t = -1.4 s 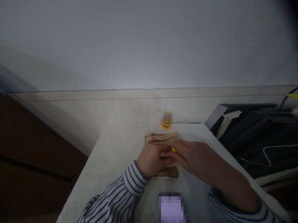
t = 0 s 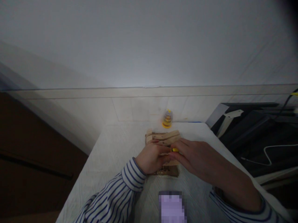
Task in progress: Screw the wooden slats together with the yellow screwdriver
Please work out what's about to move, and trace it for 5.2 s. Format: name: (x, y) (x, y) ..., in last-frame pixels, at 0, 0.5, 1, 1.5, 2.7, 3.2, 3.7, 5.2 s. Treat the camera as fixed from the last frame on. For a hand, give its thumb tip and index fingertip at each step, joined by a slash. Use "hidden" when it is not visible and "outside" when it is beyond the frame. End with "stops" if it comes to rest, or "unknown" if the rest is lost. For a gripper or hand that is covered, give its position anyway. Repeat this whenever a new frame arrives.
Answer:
right hand: (174, 154)/(177, 155) (175, 154)/(172, 151) (178, 154)/(174, 156) (174, 156)/(177, 156) stops

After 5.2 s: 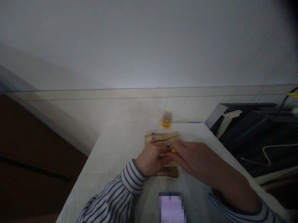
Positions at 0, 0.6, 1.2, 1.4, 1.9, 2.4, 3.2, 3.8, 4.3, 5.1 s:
right hand: (172, 155)/(176, 157) (173, 155)/(170, 152) (176, 155)/(175, 157) (174, 155)/(174, 156) (171, 153)/(173, 155) (175, 155)/(171, 152) (172, 156)/(174, 156) (172, 154)/(173, 155) (174, 156)/(170, 155) (171, 156)/(173, 155)

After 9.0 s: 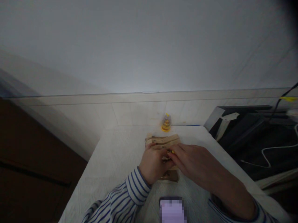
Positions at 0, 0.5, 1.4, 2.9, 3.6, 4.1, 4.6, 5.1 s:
right hand: (172, 154)/(174, 157) (176, 156)/(172, 157) (174, 156)/(176, 160) (177, 155)/(175, 158) (174, 155)/(175, 157) (176, 158)/(174, 156) (177, 156)/(176, 159) (173, 156)/(176, 156)

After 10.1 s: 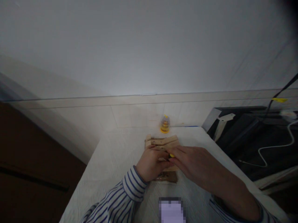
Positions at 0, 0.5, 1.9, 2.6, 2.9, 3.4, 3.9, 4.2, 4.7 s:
right hand: (176, 157)/(171, 159) (173, 158)/(174, 161) (178, 157)/(175, 161) (173, 155)/(175, 160) (173, 159)/(171, 157) (174, 155)/(173, 157) (172, 155)/(174, 157) (170, 155)/(173, 157) (174, 155)/(172, 158)

